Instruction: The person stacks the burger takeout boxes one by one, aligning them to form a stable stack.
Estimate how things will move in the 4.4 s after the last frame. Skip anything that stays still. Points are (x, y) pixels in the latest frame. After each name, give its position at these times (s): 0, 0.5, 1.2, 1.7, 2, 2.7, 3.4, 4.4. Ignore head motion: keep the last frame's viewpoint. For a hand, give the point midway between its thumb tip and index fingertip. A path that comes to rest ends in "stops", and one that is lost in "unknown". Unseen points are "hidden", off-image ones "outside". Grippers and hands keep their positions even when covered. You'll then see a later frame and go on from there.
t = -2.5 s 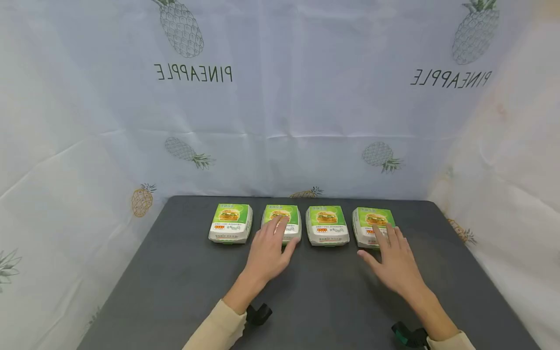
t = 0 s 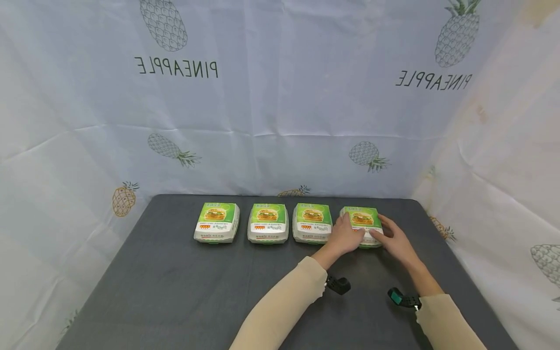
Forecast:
green and white burger box: (362, 226) (367, 226) (360, 222) (341, 224) (330, 227) (305, 245) (297, 264) (296, 277)
left hand: (358, 221) (360, 220) (351, 214) (331, 218) (318, 222) (291, 241) (283, 261) (282, 271)
right hand: (377, 223) (384, 222) (379, 219) (360, 223) (349, 224) (324, 240) (314, 259) (313, 271)

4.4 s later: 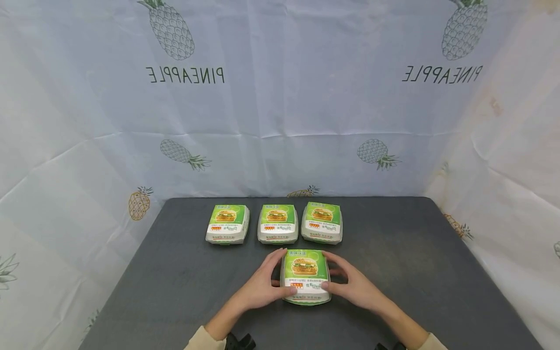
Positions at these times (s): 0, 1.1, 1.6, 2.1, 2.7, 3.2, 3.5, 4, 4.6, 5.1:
green and white burger box: (322, 223) (322, 223) (322, 223) (318, 223) (319, 222) (323, 222) (324, 222) (324, 221) (323, 225) (314, 237)
right hand: (323, 270) (334, 243) (337, 224) (335, 220) (332, 221) (338, 220) (341, 219) (344, 219) (344, 226) (338, 237)

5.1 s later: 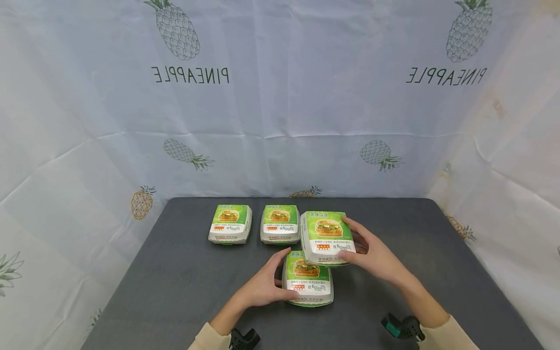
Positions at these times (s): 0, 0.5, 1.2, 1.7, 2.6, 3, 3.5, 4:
green and white burger box: (327, 237) (323, 251) (320, 258) (315, 259) (311, 259) stops
left hand: (295, 272) (295, 272) (293, 269) (295, 262) (291, 257) stops
right hand: (342, 237) (337, 250) (333, 257) stops

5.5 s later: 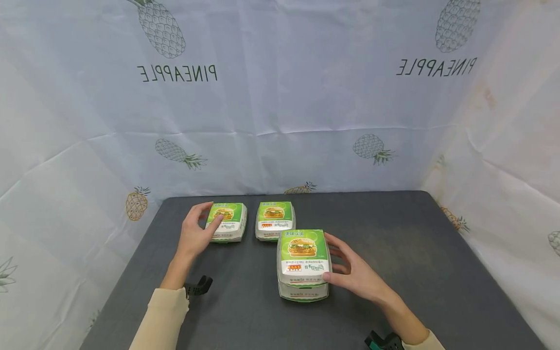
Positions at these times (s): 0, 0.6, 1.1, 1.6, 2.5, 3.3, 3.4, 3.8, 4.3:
green and white burger box: (226, 223) (226, 222) (226, 222) (224, 219) (229, 211) (241, 208) (243, 209) (251, 212) (264, 220)
left hand: (215, 212) (216, 218) (217, 220) (215, 216) (218, 210) (230, 208) (232, 209) (241, 212) (254, 219)

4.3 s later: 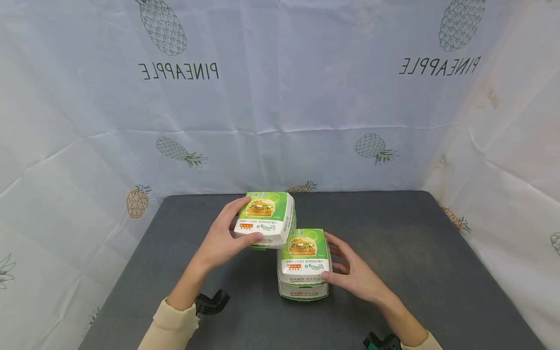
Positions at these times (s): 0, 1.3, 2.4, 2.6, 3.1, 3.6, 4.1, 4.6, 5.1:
green and white burger box: (264, 219) (291, 236) (296, 237) (298, 238) (305, 236) stops
left hand: (255, 218) (283, 236) (290, 237) (291, 238) (291, 238) (287, 242) stops
right hand: (324, 255) (324, 255) (328, 249) (326, 248) (329, 241) stops

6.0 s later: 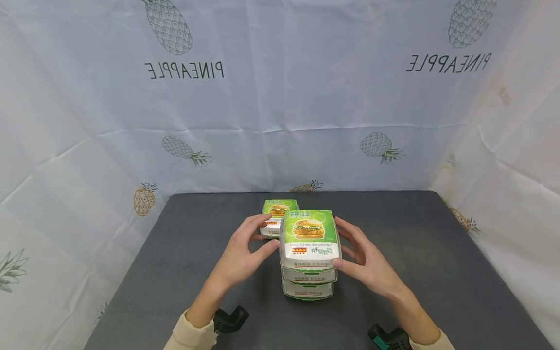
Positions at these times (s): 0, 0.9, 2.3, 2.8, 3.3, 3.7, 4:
green and white burger box: (276, 216) (276, 216) hidden (277, 215) (276, 208) (274, 202) (273, 197)
left hand: (275, 232) (266, 211) unknown

